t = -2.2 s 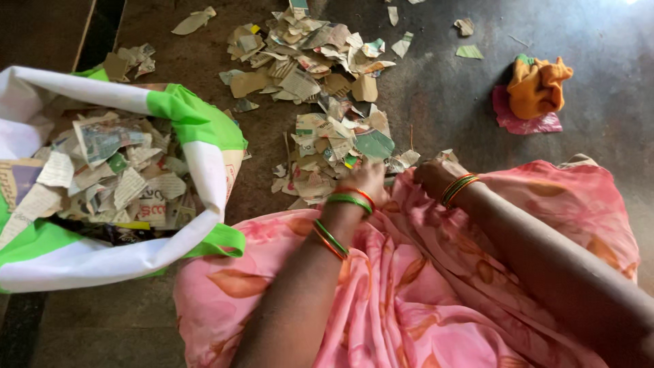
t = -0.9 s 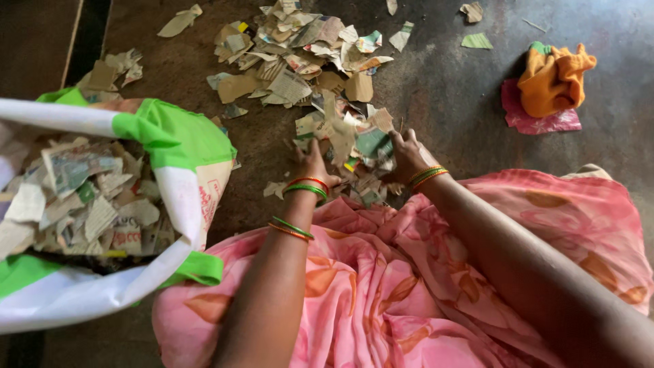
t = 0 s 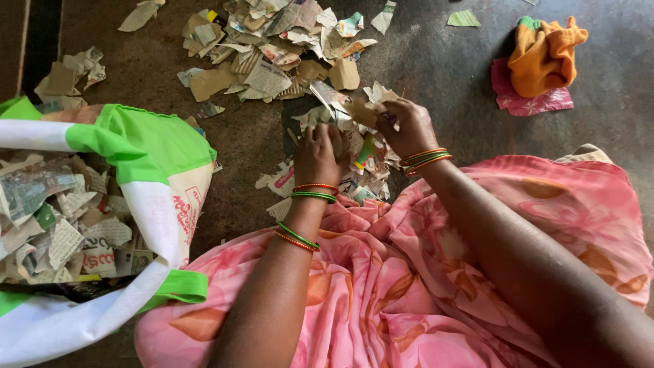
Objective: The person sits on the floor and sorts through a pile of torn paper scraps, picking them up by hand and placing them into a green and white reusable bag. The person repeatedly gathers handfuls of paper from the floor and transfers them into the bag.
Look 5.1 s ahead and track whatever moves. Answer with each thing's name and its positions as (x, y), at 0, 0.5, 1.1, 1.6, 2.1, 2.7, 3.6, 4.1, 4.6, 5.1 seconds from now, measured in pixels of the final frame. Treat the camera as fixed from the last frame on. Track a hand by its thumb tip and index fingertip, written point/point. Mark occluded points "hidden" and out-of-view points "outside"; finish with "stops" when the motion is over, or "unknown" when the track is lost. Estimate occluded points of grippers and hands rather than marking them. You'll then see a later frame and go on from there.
handful of cardboard and newspaper scraps: (358, 112) (352, 113) (319, 107) (323, 113) (319, 111) (321, 112) (341, 121) (347, 122) (337, 120) (337, 119)
left hand: (351, 153)/(328, 130) (361, 131)/(328, 99) (318, 114)/(308, 110) (321, 119)/(311, 110) (317, 118)/(304, 109) (319, 119)/(309, 112) (334, 126)/(326, 121) (343, 116)/(341, 127) (333, 132)/(327, 125) (331, 126)/(322, 120)
right hand: (380, 117)/(380, 106) (371, 118)/(373, 105) (384, 126)/(391, 113) (362, 141)/(369, 123) (398, 102)/(403, 79) (385, 149)/(385, 109) (367, 122)/(372, 122) (361, 133)/(366, 126) (394, 109)/(399, 103) (383, 129)/(380, 107)

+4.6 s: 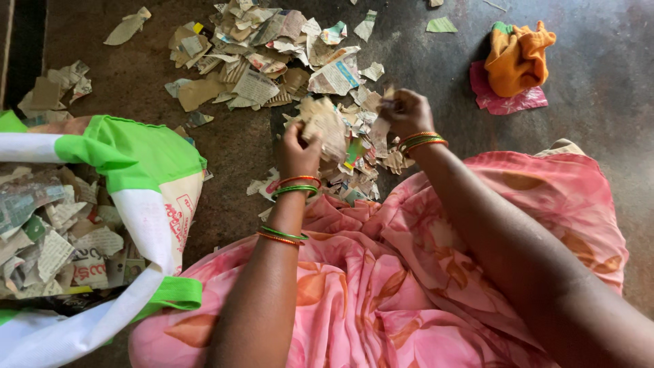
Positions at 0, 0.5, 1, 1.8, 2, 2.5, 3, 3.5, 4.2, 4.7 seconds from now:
handful of cardboard and newspaper scraps: (322, 125) (322, 124) (320, 126) (329, 127) (325, 129) (209, 88) outside outside stops
left hand: (319, 136)/(312, 130) (316, 130)/(307, 125) (316, 138)/(304, 130) (321, 141)/(311, 135) (317, 142)/(306, 136) (186, 132)/(150, 113) outside (63, 129)/(5, 112) (332, 160)/(318, 135) (359, 189)/(318, 101)
right hand: (376, 111)/(381, 105) (366, 132)/(363, 110) (363, 130)/(361, 107) (368, 130)/(371, 121) (368, 130)/(372, 127) (320, 145)/(317, 145) outside (257, 163)/(239, 135) (352, 138)/(347, 127) (334, 139)/(329, 131)

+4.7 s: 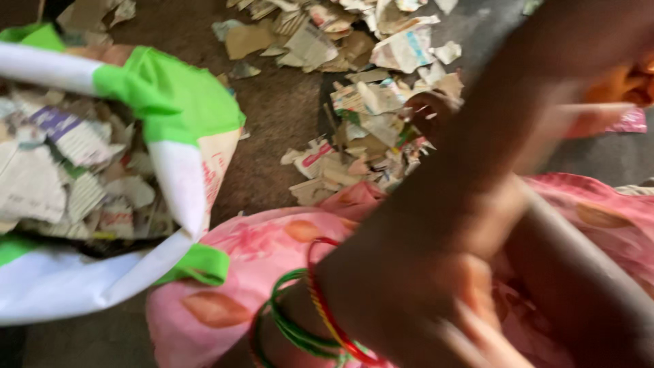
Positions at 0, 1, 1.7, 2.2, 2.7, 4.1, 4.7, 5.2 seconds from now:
small handful of pale paper scraps: hidden hidden hidden (396, 109) (401, 105) (398, 104) (384, 103) (355, 129)
left hand: (484, 181)/(463, 59) (456, 176)/(445, 80) (451, 146)/(447, 71) (383, 125)/(364, 95) (385, 134)/(376, 104) (383, 99)/(373, 102) (373, 113)/(362, 112) (342, 138)/(331, 140)
right hand: (411, 118)/(408, 107) (426, 117)/(420, 104) (432, 126)/(429, 114) (436, 122)/(431, 110) (427, 118)/(420, 99) (416, 132)/(420, 106) (427, 128)/(430, 118) (440, 165)/(433, 156)

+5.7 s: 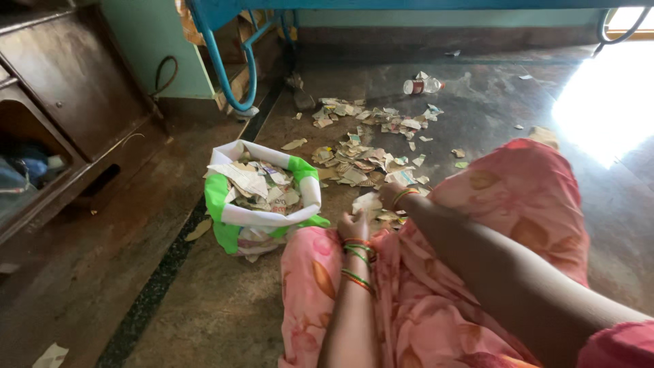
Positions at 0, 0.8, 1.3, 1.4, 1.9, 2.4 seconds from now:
small handful of pale paper scraps: (366, 204) (371, 218) (379, 215) (377, 212) (339, 156) (235, 170)
left hand: (363, 208)/(356, 219) (366, 222)/(358, 224) (375, 217)/(369, 223) (374, 214)/(368, 218) (333, 161)/(325, 164) (224, 178)/(192, 164)
right hand: (380, 208)/(382, 202) (409, 206)/(410, 199) (395, 198)/(395, 190) (398, 197)/(395, 191) (358, 167)/(357, 163) (255, 186)/(243, 160)

